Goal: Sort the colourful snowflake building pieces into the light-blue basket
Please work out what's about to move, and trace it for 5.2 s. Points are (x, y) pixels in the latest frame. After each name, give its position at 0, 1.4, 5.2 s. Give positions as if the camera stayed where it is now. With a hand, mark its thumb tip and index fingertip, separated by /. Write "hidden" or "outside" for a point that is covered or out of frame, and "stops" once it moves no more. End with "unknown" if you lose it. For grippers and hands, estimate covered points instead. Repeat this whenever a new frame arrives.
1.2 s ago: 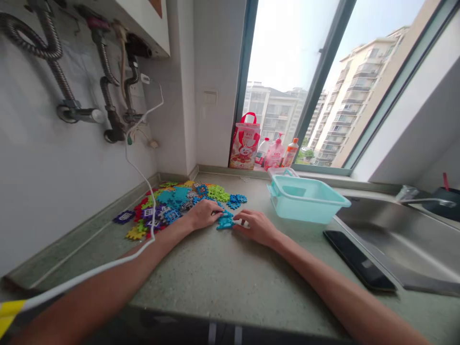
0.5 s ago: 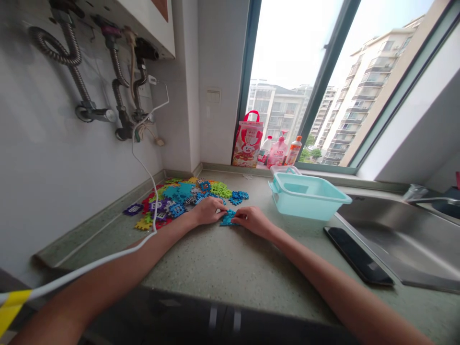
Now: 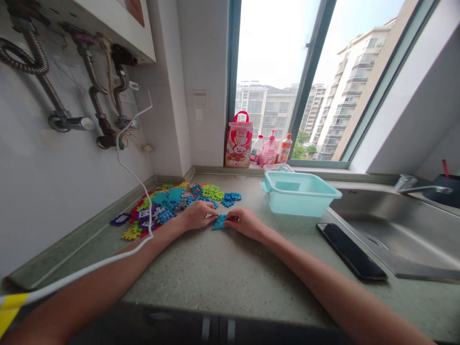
left hand: (216, 217)/(221, 218) (214, 214)/(220, 208) unknown
right hand: (223, 224)/(227, 225) (227, 227)/(227, 210) (265, 194)/(259, 191)

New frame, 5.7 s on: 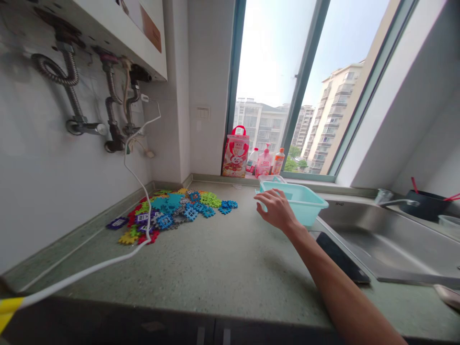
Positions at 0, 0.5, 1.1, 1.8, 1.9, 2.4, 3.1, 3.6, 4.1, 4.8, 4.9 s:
teal snowflake piece stack: hidden hidden hidden (206, 198) (215, 207) (228, 226) (228, 227) (222, 229) (226, 230) (233, 228) (233, 228)
bunch of teal snowflake pieces: (167, 202) (167, 202) (167, 202) (167, 202) (167, 202) (167, 202) (167, 202) (167, 202) (166, 204) (171, 198) (173, 195)
right hand: (259, 203)/(254, 201) (254, 208)/(248, 206) (233, 228)/(227, 218) (236, 226)/(230, 212) (236, 226)/(230, 211) (234, 227)/(232, 221) (233, 226)/(227, 222) (233, 224)/(226, 219) (235, 225)/(229, 220) (237, 219)/(233, 213) (238, 215)/(234, 210)

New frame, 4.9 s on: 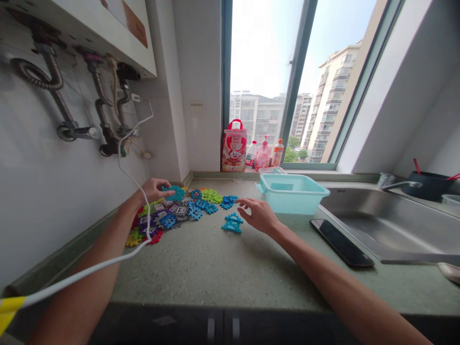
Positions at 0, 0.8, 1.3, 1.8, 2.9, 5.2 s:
bunch of teal snowflake pieces: (173, 194) (227, 215) (227, 211) (233, 207) (227, 228) (222, 230)
left hand: (176, 192)/(170, 191) (225, 223)/(221, 214) (220, 215)/(213, 212) (222, 223)/(222, 215) (229, 242)/(227, 229) (224, 246)/(227, 236)
right hand: (240, 208)/(235, 204) (228, 223)/(226, 219) (234, 213)/(233, 209) (234, 210)/(236, 208) (234, 239)/(224, 224) (227, 237)/(219, 221)

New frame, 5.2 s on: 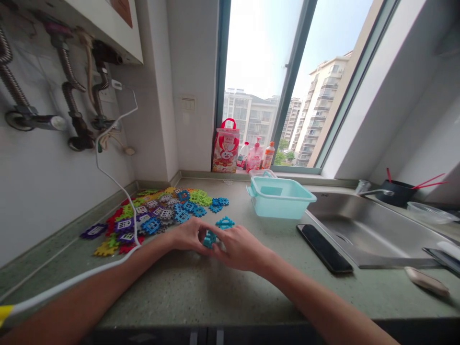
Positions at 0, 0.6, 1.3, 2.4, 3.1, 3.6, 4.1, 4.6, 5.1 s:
bunch of teal snowflake pieces: (209, 239) (210, 238) (215, 238) (225, 212) (225, 220) (224, 223) stops
left hand: (211, 255)/(214, 243) (207, 258)/(214, 242) (216, 253)/(215, 243) (222, 220)/(223, 214) (221, 235)/(223, 218) (222, 234)/(223, 218) (221, 237)/(222, 210) (220, 234)/(223, 212) (219, 234)/(223, 215)
right hand: (215, 246)/(207, 228) (209, 247)/(204, 229) (205, 251)/(209, 231) (228, 217)/(221, 209) (230, 222)/(223, 215) (231, 219)/(226, 210) (233, 233)/(228, 218) (231, 229)/(224, 223) (227, 237)/(225, 222)

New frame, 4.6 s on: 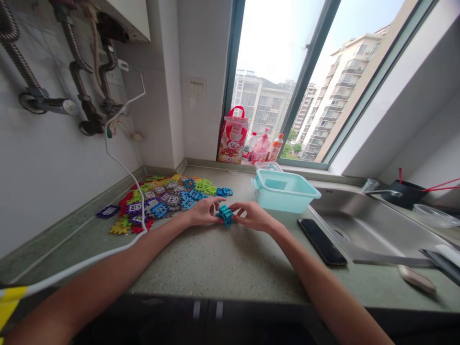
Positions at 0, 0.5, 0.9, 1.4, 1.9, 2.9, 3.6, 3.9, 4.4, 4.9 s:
bunch of teal snowflake pieces: (226, 215) (226, 213) (226, 213) (260, 178) (274, 176) hidden hidden hidden hidden hidden
left hand: (223, 223)/(226, 202) (222, 222)/(227, 205) (223, 222)/(222, 211) (222, 220)/(223, 203) (222, 220)/(222, 207) (191, 195)/(193, 194) (162, 193)/(161, 191) (195, 191)/(197, 190) (190, 199)/(198, 199) (202, 198)/(200, 187)
right hand: (234, 218)/(227, 212) (229, 225)/(228, 211) (231, 223)/(228, 212) (262, 185)/(266, 176) (273, 182)/(281, 181) (236, 211)/(232, 202) (236, 213)/(231, 206) (236, 212)/(231, 206) (236, 214)/(230, 210) (233, 213)/(228, 204)

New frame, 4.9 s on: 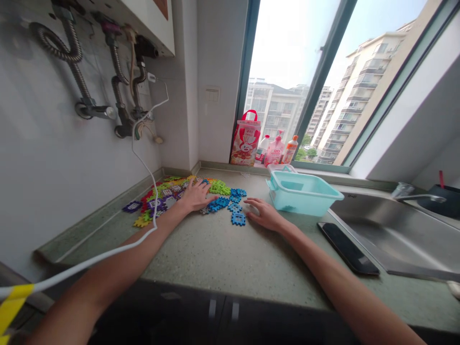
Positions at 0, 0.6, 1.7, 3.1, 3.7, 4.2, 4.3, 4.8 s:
blue snowflake pieces: (238, 218) (238, 218) (243, 220) (246, 220) (248, 216) (247, 218) (249, 217) (296, 177)
blue snowflake pieces: hidden hidden hidden (221, 208) (231, 213) (227, 213) stops
blue snowflake piece: hidden hidden (224, 207) (228, 223) stops
left hand: (216, 197)/(214, 187) (226, 204)/(225, 199) (213, 208)/(214, 200) (218, 213)/(228, 209) (233, 219)/(235, 210) (229, 218)/(232, 209) stops
right hand: (248, 213)/(242, 203) (246, 210)/(243, 202) (245, 216)/(241, 207) (257, 219)/(250, 213) (247, 221)/(245, 213) (244, 225)/(239, 214) (247, 224)/(241, 212) (291, 179)/(297, 169)

